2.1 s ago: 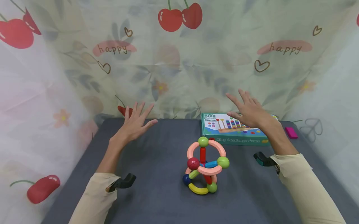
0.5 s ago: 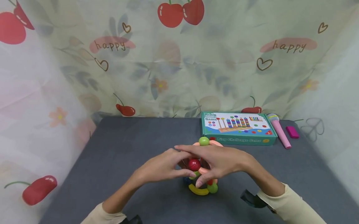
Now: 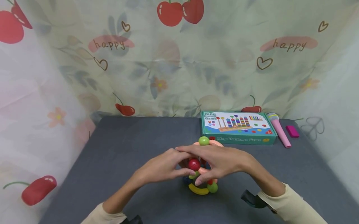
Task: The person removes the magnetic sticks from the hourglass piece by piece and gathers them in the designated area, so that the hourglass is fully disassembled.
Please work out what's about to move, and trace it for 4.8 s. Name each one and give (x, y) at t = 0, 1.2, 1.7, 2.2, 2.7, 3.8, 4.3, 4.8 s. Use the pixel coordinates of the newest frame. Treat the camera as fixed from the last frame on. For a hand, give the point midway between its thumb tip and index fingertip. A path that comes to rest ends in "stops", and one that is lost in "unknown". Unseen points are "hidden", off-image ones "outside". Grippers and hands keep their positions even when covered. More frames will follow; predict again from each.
red magnetic ball: (194, 165) (193, 168) (187, 169) (146, 145) (114, 128) (115, 125) stops
pink curved magnetic stick: (194, 152) (194, 152) (194, 152) (194, 152) (194, 152) (194, 152) (170, 175) (158, 170)
pink curved magnetic stick: (216, 143) (215, 142) (209, 146) (203, 149) (197, 152) stops
pink curved magnetic stick: (204, 170) hidden (226, 177) (217, 165) stops
green magnetic ball: (204, 141) (207, 141) (197, 150) (189, 157) stops
left hand: (196, 167) (195, 170) (189, 170) (149, 145) (118, 128) (154, 144) (174, 183) (161, 172)
right hand: (187, 163) (191, 163) (190, 164) (193, 170) (199, 172) (199, 168) stops

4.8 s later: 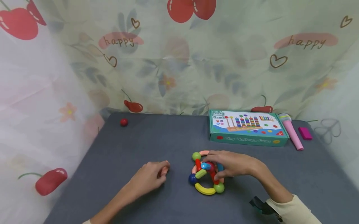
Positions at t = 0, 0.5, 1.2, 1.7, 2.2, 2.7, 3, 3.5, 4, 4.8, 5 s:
pink curved magnetic stick: (165, 169) (122, 143) hidden hidden (102, 143) stops
pink curved magnetic stick: (205, 152) (205, 152) (205, 152) (205, 152) (205, 152) (206, 148) (207, 143) (206, 138) (201, 143) (191, 134) (190, 135)
green magnetic ball: (196, 156) (196, 156) (196, 156) (196, 156) (196, 156) (196, 152) (198, 148) (196, 143) (190, 148) (196, 148) (194, 149)
red straight magnetic stick: (199, 165) (199, 165) (199, 165) (199, 165) (199, 165) (198, 164) (199, 160) (197, 155) (192, 162) (203, 147) (203, 147)
left hand: (167, 170) (126, 140) (108, 141) (122, 132) (184, 144) (199, 149) (200, 146) (198, 141) (196, 145) (193, 142) (192, 144)
right hand: (207, 169) (206, 170) (207, 169) (211, 155) (206, 151) (206, 149) (207, 143) (206, 139) (199, 142) (194, 149) (193, 150)

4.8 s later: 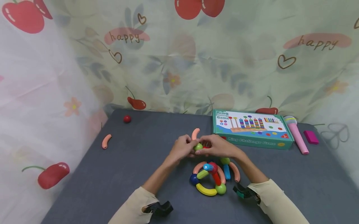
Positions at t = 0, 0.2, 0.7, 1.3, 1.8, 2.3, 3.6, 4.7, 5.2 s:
pink curved magnetic stick: (195, 134) (193, 135) (164, 133) (114, 139) (114, 139) (110, 138) stops
green magnetic ball: (199, 147) (197, 149) (203, 148) (201, 147) (201, 147) (201, 148) (191, 149) (149, 129) (135, 120)
red straight magnetic stick: (206, 147) (206, 147) (211, 147) (210, 145) (210, 146) (210, 146) (201, 148) (202, 140) (203, 141)
left hand: (196, 142) (195, 143) (166, 140) (112, 145) (111, 143) (107, 140) (194, 149) (154, 130) (138, 119)
right hand: (196, 149) (196, 150) (201, 150) (199, 148) (200, 149) (199, 149) (194, 148) (198, 141) (201, 142)

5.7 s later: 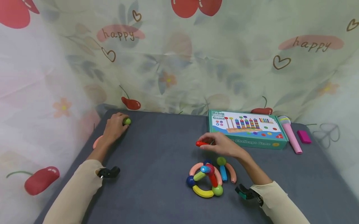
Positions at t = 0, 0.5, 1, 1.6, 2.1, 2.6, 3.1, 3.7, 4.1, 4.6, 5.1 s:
pink curved magnetic stick: (232, 172) (232, 172) (232, 172) (232, 172) (232, 172) (232, 172) (232, 172) (232, 172) (232, 170) (213, 144) (193, 149)
green magnetic ball: (221, 161) (221, 161) (221, 161) hidden hidden hidden hidden (220, 161) (224, 155) (212, 132) (193, 133)
red straight magnetic stick: (202, 144) (201, 154) (198, 161) (182, 157) (118, 140) (126, 146) (138, 148) (139, 151) stops
blue straight magnetic stick: (223, 173) (223, 173) (223, 173) (223, 173) (223, 173) (223, 173) (223, 173) (223, 173) (224, 169) (206, 143) (188, 140)
left hand: (131, 121) (142, 123) (190, 159) (182, 157) (121, 142) (129, 147) (141, 150) (183, 163) (190, 166) (198, 143) (190, 140)
right hand: (199, 144) (200, 154) (198, 160) (206, 156) (205, 162) (204, 162) (204, 162) (216, 162) (220, 156) (211, 134) (191, 133)

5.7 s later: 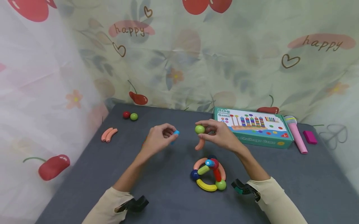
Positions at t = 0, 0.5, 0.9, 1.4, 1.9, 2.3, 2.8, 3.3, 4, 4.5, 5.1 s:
pink curved magnetic stick: (200, 144) (197, 146) (195, 146) (194, 146) (190, 145) (183, 138) (171, 135) (121, 135) (115, 138) stops
green magnetic ball: (200, 129) (197, 131) (197, 131) (195, 132) (194, 132) (191, 130) (181, 128) (154, 102) (142, 119) (139, 117) (141, 118)
red straight magnetic stick: (151, 142) (151, 142) (151, 142) (163, 144) (160, 139) (159, 141) (159, 142) stops
blue straight magnetic stick: (176, 133) (145, 134) (150, 142) (152, 142) stops
left hand: (177, 133) (147, 134) (152, 138) (161, 140) (166, 135) (181, 142) (168, 138) (125, 139) (117, 139) (114, 139) (137, 140)
right hand: (198, 130) (196, 132) (195, 131) (194, 132) (193, 132) (190, 130) (179, 128) (154, 105) (143, 117) (140, 117) (156, 108)

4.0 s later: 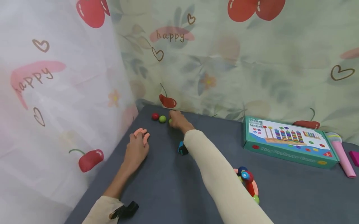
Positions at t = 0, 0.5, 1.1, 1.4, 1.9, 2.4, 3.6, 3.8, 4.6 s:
blue straight magnetic stick: (245, 175) (245, 175) (245, 175) (245, 175) (248, 174) (244, 162) (240, 156) (226, 148) (179, 145)
left hand: (147, 139) (144, 139) (168, 142) (224, 166) (251, 176) (247, 164) (244, 159) (230, 152) (184, 144)
right hand: (172, 120) (169, 119) (188, 112) (211, 132) (254, 173) (246, 166) stops

